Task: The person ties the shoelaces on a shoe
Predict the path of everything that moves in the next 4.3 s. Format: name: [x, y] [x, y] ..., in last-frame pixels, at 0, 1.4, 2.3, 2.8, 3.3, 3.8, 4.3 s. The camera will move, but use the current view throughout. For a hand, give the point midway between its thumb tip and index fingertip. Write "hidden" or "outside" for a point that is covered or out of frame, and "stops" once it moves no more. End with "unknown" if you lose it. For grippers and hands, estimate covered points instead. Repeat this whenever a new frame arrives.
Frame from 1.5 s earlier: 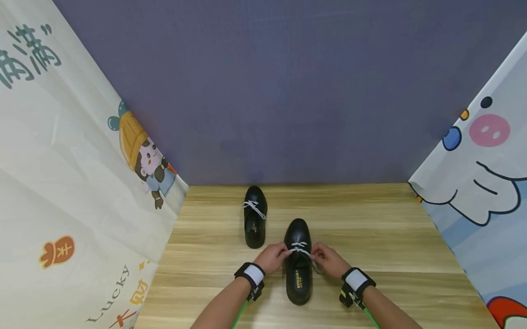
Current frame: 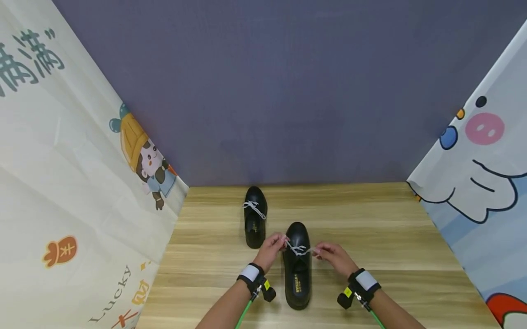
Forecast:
left hand: [289, 243] [298, 241] [300, 243] [300, 243] [302, 245] stops
right hand: [317, 254] [307, 241] [303, 243] [301, 247] [303, 249] stops

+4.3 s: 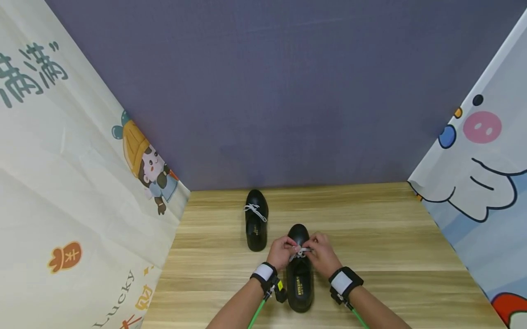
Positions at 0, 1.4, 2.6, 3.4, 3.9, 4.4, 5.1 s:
left hand: [300, 250] [295, 253] [285, 257] [289, 253] stops
right hand: [306, 252] [310, 257] [318, 262] [315, 253] [306, 256] [319, 256] [308, 244]

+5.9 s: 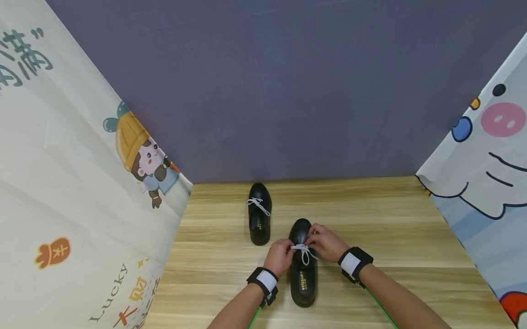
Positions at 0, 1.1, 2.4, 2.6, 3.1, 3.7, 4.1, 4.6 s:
left hand: [297, 251] [298, 251] [293, 255] [290, 256] [290, 256] [296, 250] [310, 247] [321, 253]
right hand: [311, 248] [308, 245] [317, 257] [320, 258] [324, 259] [321, 248] [328, 243] [334, 251]

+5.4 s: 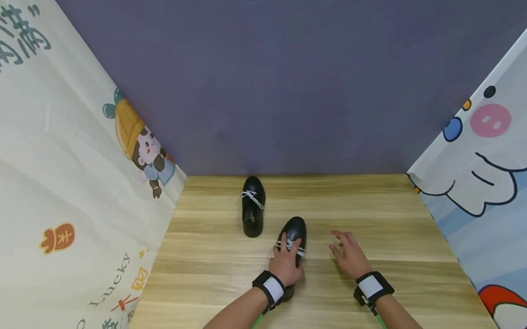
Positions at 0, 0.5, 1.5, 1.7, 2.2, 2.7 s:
black leather shoe: [289, 258] [275, 268] [246, 276] [240, 271] [232, 250] [222, 237]
white shoelace: [291, 247] [276, 257] [247, 265] [241, 260] [234, 239] [223, 227]
left hand: [303, 254] [287, 267] [256, 274] [249, 267] [240, 244] [232, 230]
right hand: [335, 240] [333, 239] [330, 231] [329, 231] [333, 233] [322, 252]

